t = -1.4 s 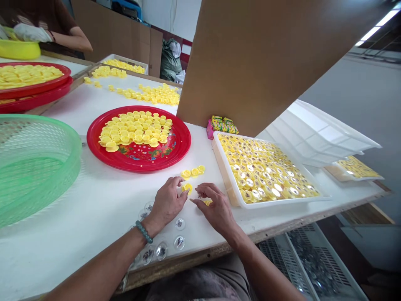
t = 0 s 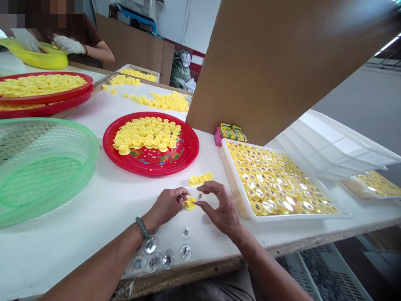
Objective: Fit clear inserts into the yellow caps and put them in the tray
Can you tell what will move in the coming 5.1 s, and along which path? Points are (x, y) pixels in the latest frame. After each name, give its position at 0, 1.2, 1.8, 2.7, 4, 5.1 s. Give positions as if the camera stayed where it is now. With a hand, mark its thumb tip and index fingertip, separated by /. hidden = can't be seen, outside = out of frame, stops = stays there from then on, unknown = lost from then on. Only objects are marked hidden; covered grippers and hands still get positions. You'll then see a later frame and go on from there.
yellow cap: (190, 203) (190, 201) (190, 204) hidden hidden (208, 198)
yellow cap: (194, 180) (194, 180) (194, 180) (191, 181) (188, 188) (188, 188)
clear round insert: (200, 196) (190, 197) (192, 201) hidden hidden hidden
clear round insert: (186, 232) (186, 232) (186, 232) (186, 232) (196, 198) (196, 192)
left hand: (182, 203)/(191, 196) (187, 196)/(189, 189) (192, 199)/(191, 191) (184, 188)/(184, 179) (194, 197)/(194, 194) (189, 193)/(187, 184)
right hand: (200, 202)/(205, 186) (196, 201)/(189, 204) (192, 207)/(189, 207) (193, 184)/(191, 182) (200, 197)/(196, 201) (195, 199)/(191, 188)

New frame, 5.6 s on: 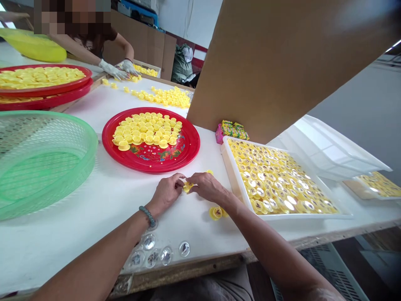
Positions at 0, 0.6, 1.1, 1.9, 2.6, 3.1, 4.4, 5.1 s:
yellow cap: (187, 187) (189, 191) (190, 200) (197, 201) stops
yellow cap: (203, 176) (203, 176) (203, 176) (188, 182) (181, 190) (182, 193) (181, 188) (183, 189)
clear round insert: (187, 185) (189, 188) (191, 192) (196, 201) stops
clear round insert: (184, 248) (184, 248) (184, 248) (184, 248) (185, 251) (192, 212) (183, 186) (182, 186)
left hand: (182, 186)/(188, 178) (187, 188)/(188, 181) (191, 194)/(188, 188) (186, 189)/(183, 178) (183, 194)/(188, 184) (186, 189)/(190, 185) (180, 191)/(181, 188) (180, 187)/(182, 179)
right hand: (190, 190)/(186, 185) (191, 191)/(192, 190) (188, 202)/(191, 200) (185, 182)/(191, 181) (189, 254)/(185, 247) (191, 214)/(191, 212) (187, 190)/(181, 185) (186, 192)/(183, 189)

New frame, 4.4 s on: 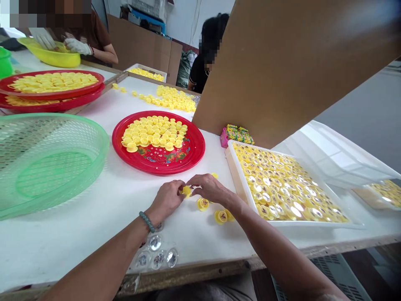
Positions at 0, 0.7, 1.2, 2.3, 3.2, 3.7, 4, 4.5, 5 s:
yellow cap: (214, 176) (214, 176) (214, 176) (183, 218) stops
clear round insert: hidden hidden hidden (172, 256) (177, 260) (200, 203) (196, 201) (199, 202) (206, 207)
left hand: (186, 193)/(187, 191) (185, 190)/(187, 182) (188, 189)/(185, 184) (186, 185)/(184, 186) (183, 186)/(181, 188) (200, 198)/(199, 203) (198, 201)/(196, 196) (200, 203)/(196, 190) (199, 203)/(190, 197)
right hand: (193, 193)/(186, 187) (191, 194)/(188, 191) (192, 193)/(189, 192) (180, 223)/(179, 210) (178, 250)/(175, 252) (205, 208)/(202, 207) (198, 213)/(196, 207) (197, 210)/(198, 199) (200, 215)/(201, 204)

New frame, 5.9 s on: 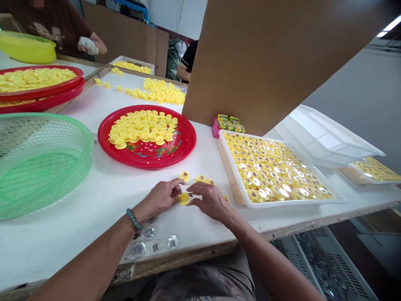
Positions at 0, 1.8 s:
yellow cap: (184, 198) (196, 199)
clear round insert: (190, 195) (198, 198)
left hand: (182, 197)/(188, 184) (201, 202)/(196, 193)
right hand: (190, 203)/(187, 193) (219, 216)/(225, 195)

